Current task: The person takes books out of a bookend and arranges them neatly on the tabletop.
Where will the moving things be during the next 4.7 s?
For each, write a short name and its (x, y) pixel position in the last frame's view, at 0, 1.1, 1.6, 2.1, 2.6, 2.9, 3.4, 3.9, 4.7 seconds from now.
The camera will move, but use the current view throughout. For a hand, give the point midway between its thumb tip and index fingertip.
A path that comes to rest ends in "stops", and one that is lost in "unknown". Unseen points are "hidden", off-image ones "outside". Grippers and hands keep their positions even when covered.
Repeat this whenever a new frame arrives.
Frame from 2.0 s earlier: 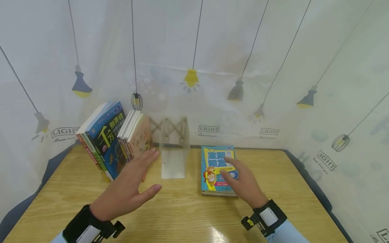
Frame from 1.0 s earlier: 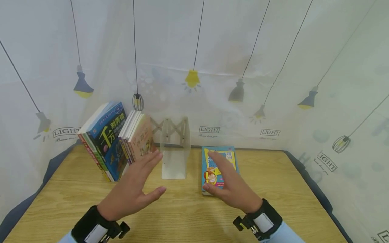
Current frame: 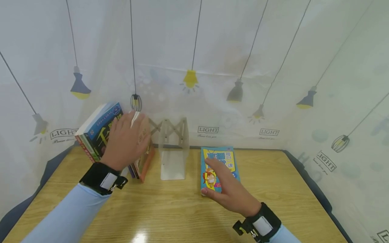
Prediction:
pink illustrated book: (145, 143) (144, 146) (149, 146) (149, 148) (146, 149) (144, 150) (135, 148) (146, 144) (184, 181)
left hand: (149, 125) (151, 133) (158, 137) (157, 139) (148, 142) (142, 148) (130, 154) (136, 158) (170, 187)

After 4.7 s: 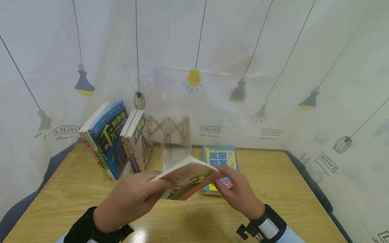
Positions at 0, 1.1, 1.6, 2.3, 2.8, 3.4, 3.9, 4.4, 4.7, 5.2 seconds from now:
pink illustrated book: (187, 179) (212, 159) (222, 159) (223, 169) stops
cream book with purple title banner: (141, 140) (141, 140) (141, 140) (141, 140) (141, 140) (141, 140) (141, 140) (141, 140) (141, 140) (147, 146)
left hand: (174, 185) (163, 169) (160, 167) (160, 170) (161, 171) (167, 174) (169, 177) (158, 147) (151, 125) (151, 124)
right hand: (210, 171) (229, 166) (236, 166) (236, 175) (237, 171) (206, 172) (197, 182) (199, 180) (200, 181) (200, 183)

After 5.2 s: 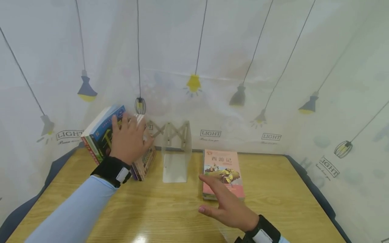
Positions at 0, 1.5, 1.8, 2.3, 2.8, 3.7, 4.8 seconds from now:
left hand: (152, 128) (152, 140) (150, 140) (147, 139) (150, 141) (147, 150) (138, 155)

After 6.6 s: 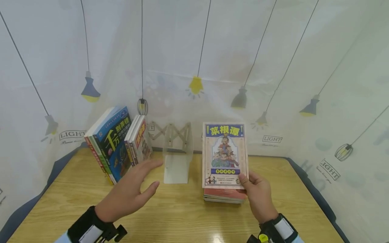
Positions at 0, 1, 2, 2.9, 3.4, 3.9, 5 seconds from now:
cream book with purple title banner: (225, 155) (223, 173) stops
left hand: (165, 170) (165, 173) (166, 171) (166, 170) (153, 139) (148, 128) (150, 139)
right hand: (237, 167) (236, 178) (208, 173) (206, 175) (205, 177) (205, 178) (202, 181)

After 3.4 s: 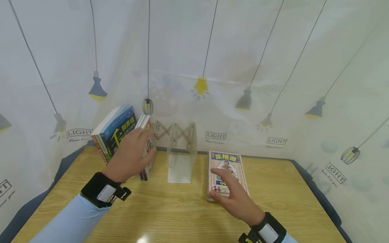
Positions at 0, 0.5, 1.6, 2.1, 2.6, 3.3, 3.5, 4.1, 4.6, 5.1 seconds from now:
white book with red title banner: (149, 143) (150, 147) (150, 143) (149, 144) (150, 149) (149, 159) (148, 161) (152, 157) (176, 166) (199, 191)
left hand: (158, 139) (153, 127) (155, 139) (152, 144) (151, 152) (147, 165) (146, 167) (148, 168) (165, 178) (184, 200)

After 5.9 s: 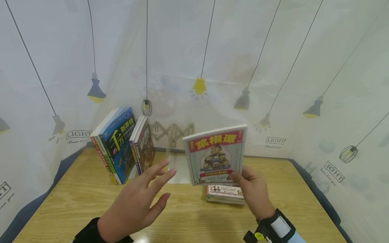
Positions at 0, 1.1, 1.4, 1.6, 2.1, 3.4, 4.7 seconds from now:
white book with red title banner: (216, 156) (228, 172) stops
left hand: (174, 179) (174, 180) (172, 181) (173, 181) (173, 182) (164, 163) (151, 135)
right hand: (229, 166) (240, 176) (241, 175) (243, 171) (216, 174) (206, 177) (206, 182)

